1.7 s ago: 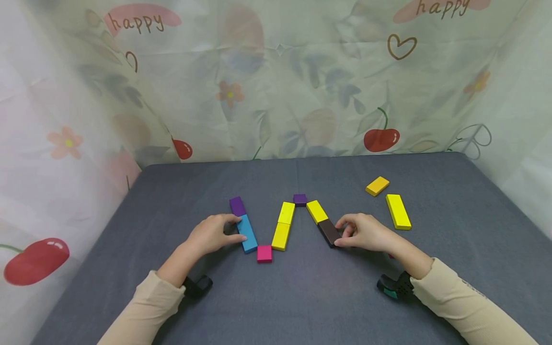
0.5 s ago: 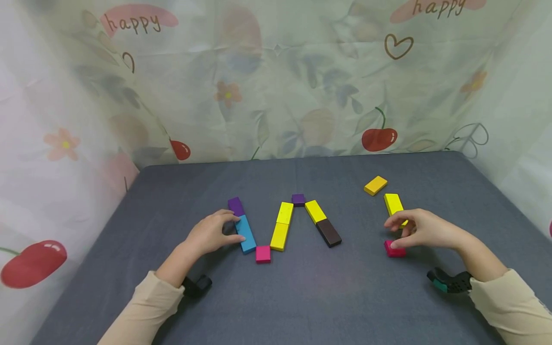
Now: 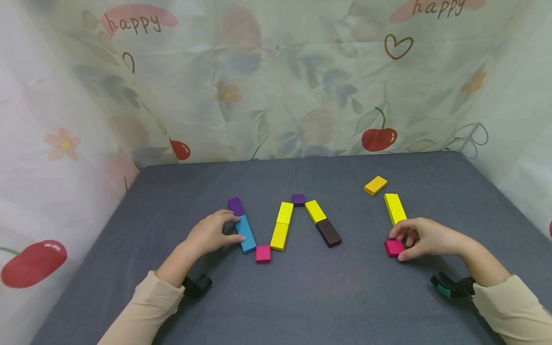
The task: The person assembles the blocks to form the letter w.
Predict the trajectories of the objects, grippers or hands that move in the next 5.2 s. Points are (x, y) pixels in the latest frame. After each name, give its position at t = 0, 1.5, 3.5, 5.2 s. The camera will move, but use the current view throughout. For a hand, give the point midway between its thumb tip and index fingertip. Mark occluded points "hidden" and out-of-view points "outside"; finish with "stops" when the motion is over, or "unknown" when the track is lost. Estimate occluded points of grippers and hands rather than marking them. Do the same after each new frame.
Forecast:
pink square block: (394, 248) (371, 243) (350, 247) (351, 248)
right hand: (390, 246) (367, 242) (349, 246) (353, 242)

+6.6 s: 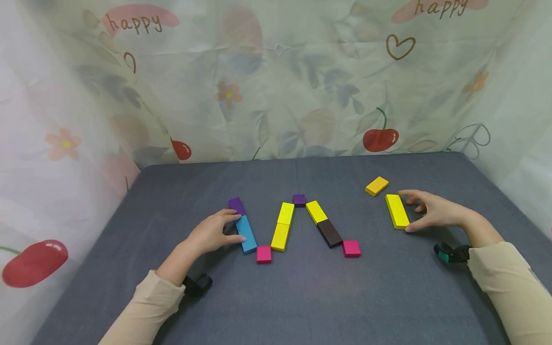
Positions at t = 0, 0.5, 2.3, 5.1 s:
long yellow block: (398, 212) (398, 212) (369, 222) (366, 226)
right hand: (397, 208) (396, 209) (369, 221) (366, 226)

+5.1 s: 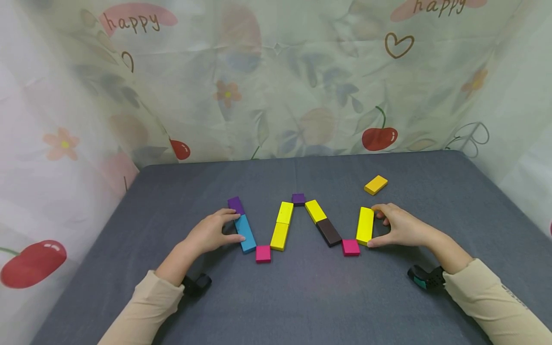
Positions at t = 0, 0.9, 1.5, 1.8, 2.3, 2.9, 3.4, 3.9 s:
right hand: (366, 225) (365, 224) (367, 219) (373, 204) (379, 188) stops

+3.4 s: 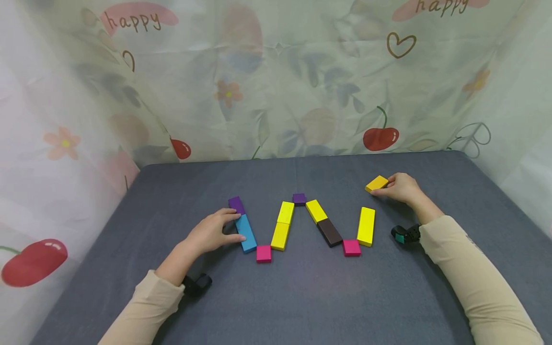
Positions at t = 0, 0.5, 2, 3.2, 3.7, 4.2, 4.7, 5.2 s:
short orange-yellow block: (377, 185) (377, 185) (372, 196) stops
right hand: (378, 187) (377, 187) (372, 198) stops

